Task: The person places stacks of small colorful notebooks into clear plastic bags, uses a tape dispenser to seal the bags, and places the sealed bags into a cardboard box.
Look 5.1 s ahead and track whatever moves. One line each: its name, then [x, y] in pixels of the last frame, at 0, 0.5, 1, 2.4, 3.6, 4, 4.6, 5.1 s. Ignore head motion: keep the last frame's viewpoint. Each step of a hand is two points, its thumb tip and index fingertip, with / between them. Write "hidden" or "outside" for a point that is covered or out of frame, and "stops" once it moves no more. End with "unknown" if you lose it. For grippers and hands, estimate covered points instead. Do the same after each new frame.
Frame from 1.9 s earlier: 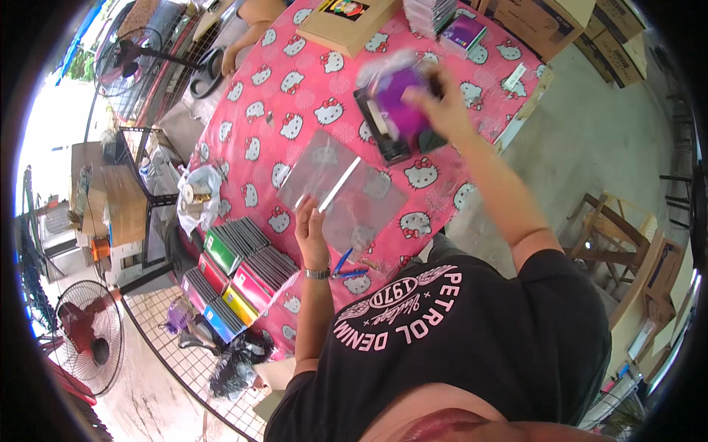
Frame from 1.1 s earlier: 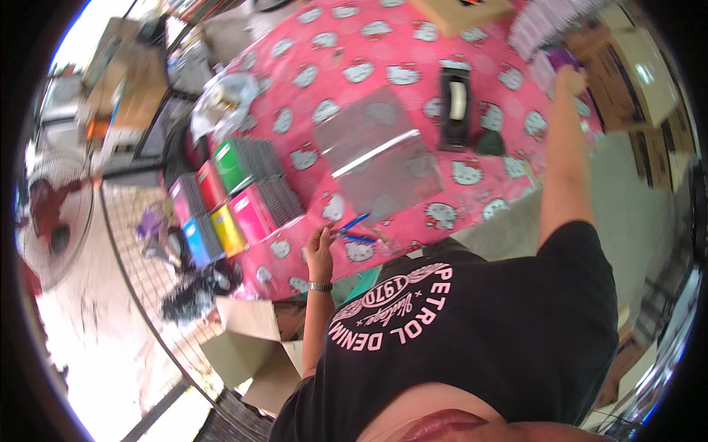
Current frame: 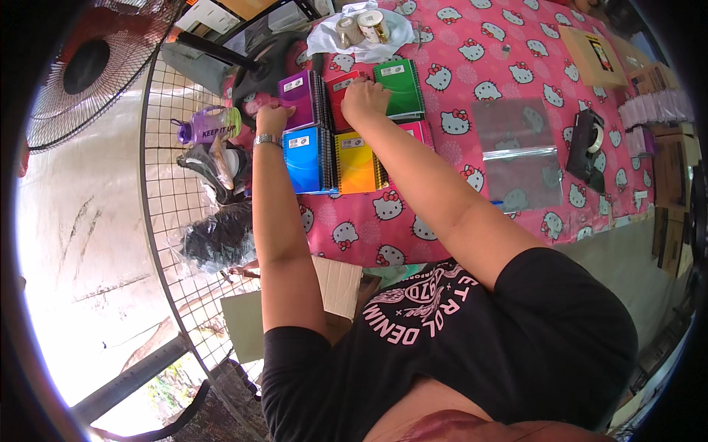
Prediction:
bundle of colorful spiral notebooks: [345, 97] [290, 90] [259, 106] [380, 247] [359, 236] [361, 244] [510, 202] [526, 178]
left hand: [294, 109]/[286, 110] [248, 100]/[267, 98] [261, 115]/[263, 105] [338, 242]/[353, 223] [313, 256]/[338, 225] [344, 247]/[353, 235] [496, 202]/[492, 185] [511, 195]/[506, 161]
right hand: [351, 93]/[362, 84] [295, 85]/[314, 79] [271, 100]/[281, 85] [350, 251]/[338, 245] [318, 180]/[323, 151] [312, 159]/[325, 151] [509, 212]/[512, 169] [523, 194]/[533, 165]

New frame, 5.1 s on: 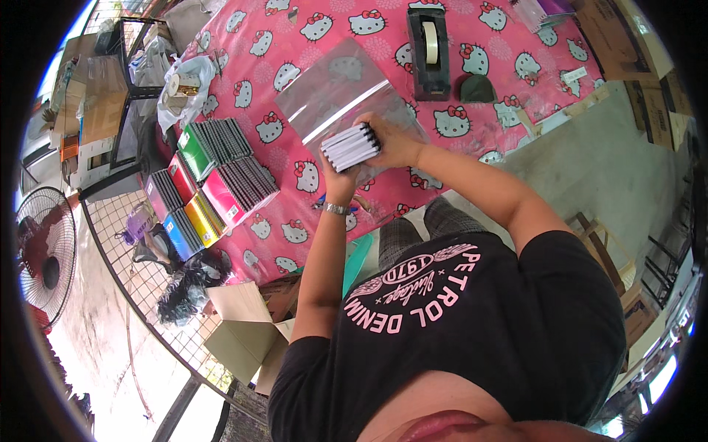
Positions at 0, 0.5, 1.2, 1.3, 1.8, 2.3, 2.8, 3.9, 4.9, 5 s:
bundle of colorful spiral notebooks: [351, 147] [353, 151] [351, 133] [346, 122] [345, 109] [343, 110] [343, 111] [344, 108] [330, 115] [340, 112]
left hand: [360, 164]/[335, 134] [369, 166]/[344, 139] [350, 155]/[343, 129] [333, 135]/[330, 114] [326, 114]/[323, 106] [322, 114]/[322, 106] [321, 116]/[321, 108] [336, 164]/[332, 153] [331, 156]/[322, 136] [371, 159]/[363, 127]
right hand: [366, 160]/[359, 124] [368, 158]/[362, 128] [356, 147]/[356, 111] [354, 116]/[364, 100] [358, 96]/[381, 91] [368, 95]/[372, 97] [371, 171]/[372, 162] [362, 151]/[356, 144] [345, 104]/[345, 101] [351, 107]/[353, 102]

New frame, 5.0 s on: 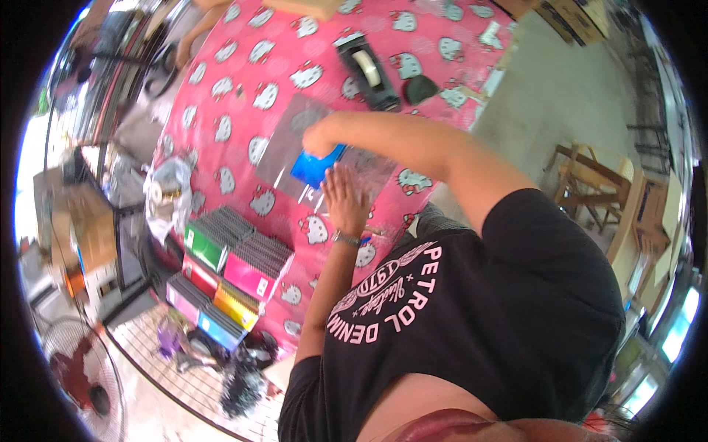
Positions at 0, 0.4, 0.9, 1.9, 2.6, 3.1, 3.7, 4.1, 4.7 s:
left hand: [361, 191]/[343, 167] [366, 179]/[338, 161] [363, 180]/[336, 160] [286, 186]/[281, 175] [314, 161]/[302, 149] [312, 159]/[305, 150] [313, 162]/[311, 164] [318, 166]/[312, 162] [338, 172]/[311, 158]
right hand: [324, 155]/[324, 150] [309, 160]/[305, 153] [289, 134]/[287, 131] [322, 164]/[319, 162] [326, 155]/[324, 154] [327, 157]/[323, 157] [340, 200]/[321, 172] [352, 142]/[350, 126] [380, 140]/[383, 143]

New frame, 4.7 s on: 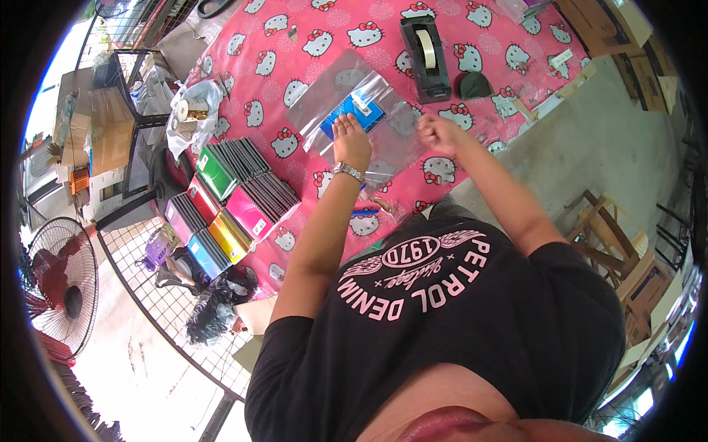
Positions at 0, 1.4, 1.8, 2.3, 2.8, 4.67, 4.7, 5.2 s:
bundle of colorful spiral notebooks: [353, 116] [355, 119] [347, 123] [347, 143] [369, 152] [368, 146] [367, 147] [372, 149]
clear plastic bag: [354, 116] [355, 120] [347, 124] [347, 145] [369, 150] [368, 146] [367, 147] [372, 149]
left hand: [367, 138]/[345, 116] [352, 210]/[344, 202] [359, 191]/[348, 181] [343, 166]/[328, 151] [348, 162]/[352, 141] [360, 159]/[350, 141] stops
right hand: [419, 122]/[420, 125] [376, 177]/[368, 172] [375, 142]/[370, 135] [314, 106]/[345, 117] [387, 142]/[376, 132] [435, 114]/[435, 117] [425, 115]/[427, 119] [372, 136]/[384, 118]

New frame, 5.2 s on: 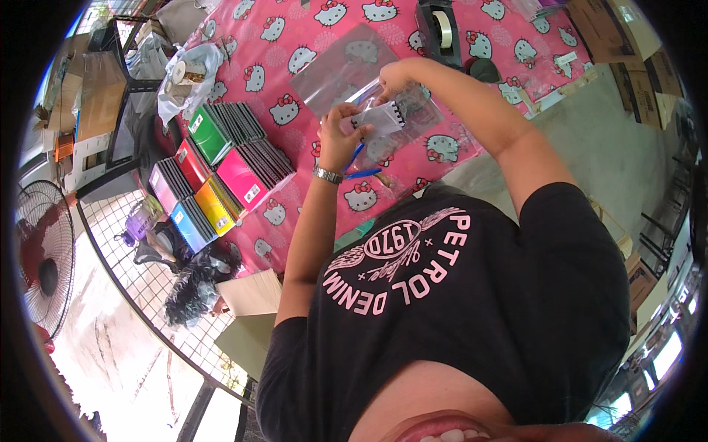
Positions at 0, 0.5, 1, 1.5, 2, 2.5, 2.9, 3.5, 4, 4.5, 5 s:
bundle of colorful spiral notebooks: [376, 122] [370, 120] [377, 119] [374, 125] [380, 132] [377, 132] [378, 122] [379, 119] [384, 121] [474, 44] outside
clear plastic bag: [376, 122] [359, 121] [377, 119] [374, 125] [381, 130] [377, 132] [378, 122] [379, 119] [384, 121] [474, 44] outside
left hand: [366, 125]/[353, 109] [369, 149]/[361, 133] [360, 120]/[349, 100] [354, 126]/[361, 109] [366, 128]/[373, 114] [368, 136]/[369, 130] [371, 128]/[363, 123] [370, 121]/[368, 107] [370, 121]/[369, 106] [347, 113]/[346, 99] [346, 151]/[353, 149]
right hand: [378, 107]/[391, 91] [398, 135]/[379, 89] [396, 115]/[390, 80] [393, 119]/[379, 93] [393, 124]/[387, 114] [390, 134]/[393, 129] [408, 88]/[411, 87] [429, 93]/[429, 95] [393, 111]/[397, 98] [496, 39]/[503, 30] outside/[552, 7]

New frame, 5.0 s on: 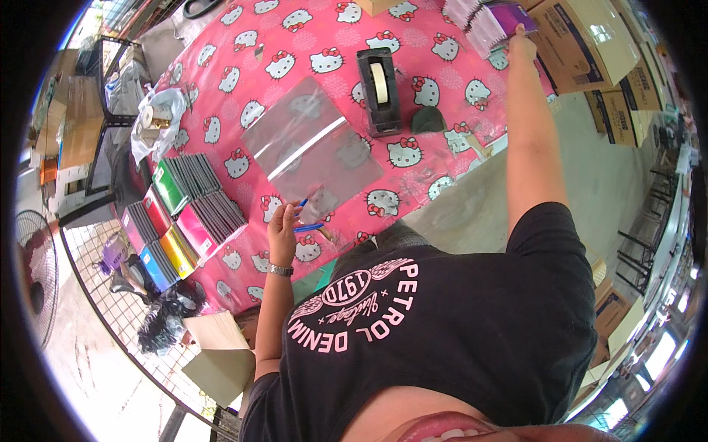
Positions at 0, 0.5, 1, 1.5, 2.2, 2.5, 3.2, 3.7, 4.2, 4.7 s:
red spiral notebook: [156, 211] [156, 211] [156, 211] [156, 211] [156, 211] [156, 211] [115, 220] [134, 226] [141, 219] [150, 211]
left hand: [289, 206]/[298, 203] [271, 218]/[281, 215] [283, 207]/[293, 205] [284, 222]/[291, 220] [236, 244]/[242, 238] [138, 259]/[141, 257] [130, 236]/[135, 231] [130, 236]/[133, 231] [141, 220]/[132, 219] [172, 222]/[164, 216]
right hand: [523, 23]/[517, 40] [516, 53]/[506, 48] [504, 44]/[511, 48] [486, 40]/[503, 51] [463, 28]/[489, 18] [179, 195]/[179, 191] [122, 226]/[119, 203] [133, 219]/[136, 209] [123, 235]/[119, 226] outside

